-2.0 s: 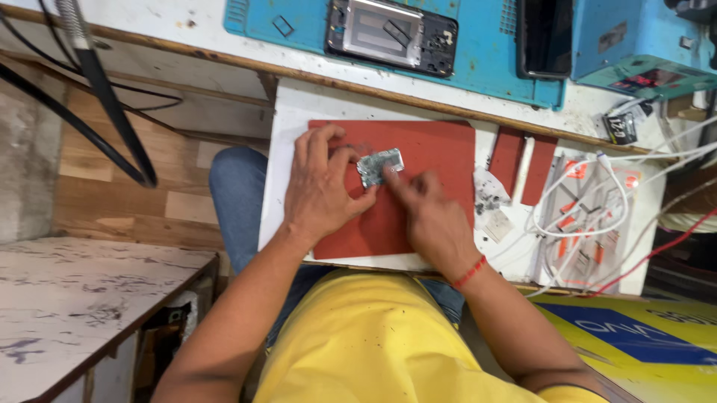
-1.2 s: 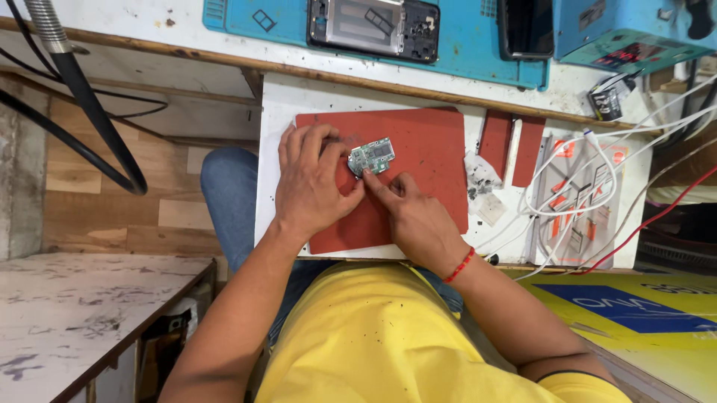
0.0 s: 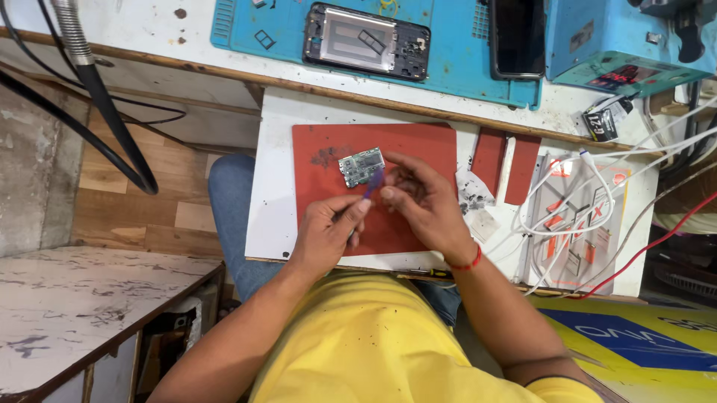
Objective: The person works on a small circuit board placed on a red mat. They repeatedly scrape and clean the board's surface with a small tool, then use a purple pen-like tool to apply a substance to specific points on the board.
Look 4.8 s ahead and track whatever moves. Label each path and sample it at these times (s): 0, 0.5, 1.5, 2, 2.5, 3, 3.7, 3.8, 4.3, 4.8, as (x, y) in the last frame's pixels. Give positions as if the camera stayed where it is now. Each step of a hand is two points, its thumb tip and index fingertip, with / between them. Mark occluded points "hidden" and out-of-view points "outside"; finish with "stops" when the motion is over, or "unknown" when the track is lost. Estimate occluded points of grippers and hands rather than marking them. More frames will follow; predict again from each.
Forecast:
purple and teal toothbrush: (365, 198) (363, 205) (326, 184) (330, 186) (344, 187) (340, 183) (326, 171) (327, 178) (323, 191) (308, 177)
left hand: (364, 206)/(374, 212) (357, 218)/(367, 195) (317, 205)/(329, 178) (318, 204)/(335, 176) (332, 198)/(342, 175) (332, 197)/(338, 177) (312, 192)/(318, 170) (310, 198)/(320, 173) (303, 205)/(315, 182) (300, 195)/(308, 177)
right hand: (389, 192)/(385, 171) (401, 157)/(385, 152) (374, 187)/(373, 156) (368, 180)/(372, 149) (376, 178)/(372, 149) (380, 178)/(378, 150) (374, 182)/(371, 151) (364, 185)/(367, 146) (362, 187)/(359, 155) (363, 186)/(359, 156)

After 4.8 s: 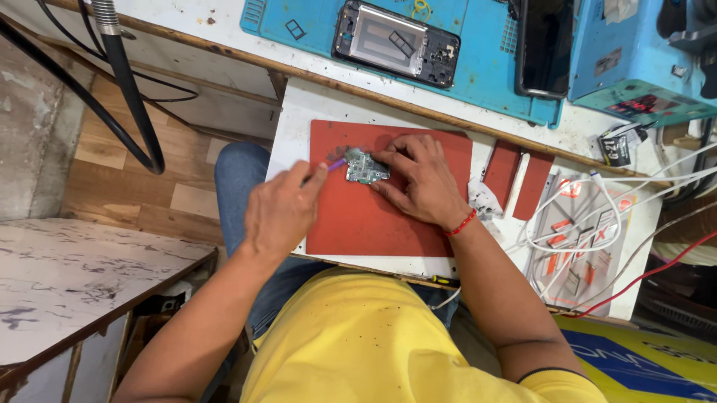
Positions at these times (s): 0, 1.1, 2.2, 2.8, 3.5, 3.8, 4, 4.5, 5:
purple and teal toothbrush: (323, 170) (331, 180) (323, 177) (325, 189) (336, 182) (340, 188) (341, 188) (337, 187) (330, 175)
left hand: (313, 188)/(322, 170) (322, 195)/(334, 177) (309, 186)/(323, 172) (322, 200)/(331, 184) (328, 187)/(339, 171) (326, 196)/(337, 176) (322, 193)/(334, 175) (324, 198)/(336, 176) (319, 194)/(333, 171)

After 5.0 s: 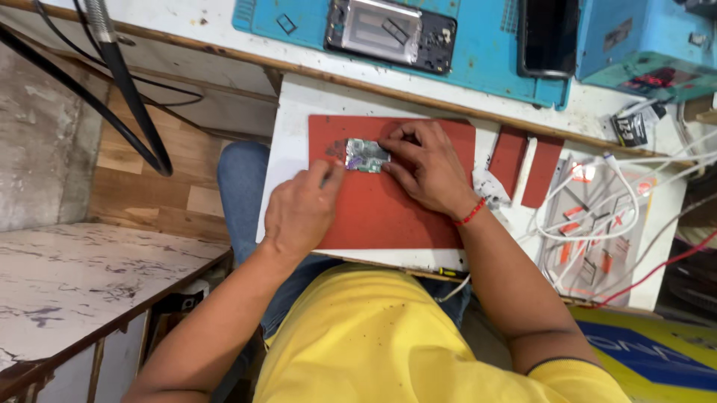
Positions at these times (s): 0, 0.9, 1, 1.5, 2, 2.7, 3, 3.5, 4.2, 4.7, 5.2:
purple and teal toothbrush: (335, 169) (347, 177) (356, 185) (356, 186) (351, 171) (355, 189) (342, 187) (332, 180) (349, 188) (335, 175) (328, 161)
left hand: (325, 189)/(338, 165) (341, 196)/(342, 181) (345, 196)/(344, 186) (341, 196)/(345, 179) (351, 188)/(352, 174) (348, 205)/(354, 181) (342, 200)/(345, 184) (329, 195)/(333, 180) (325, 209)/(341, 174) (319, 193)/(334, 169) (319, 185)/(333, 162)

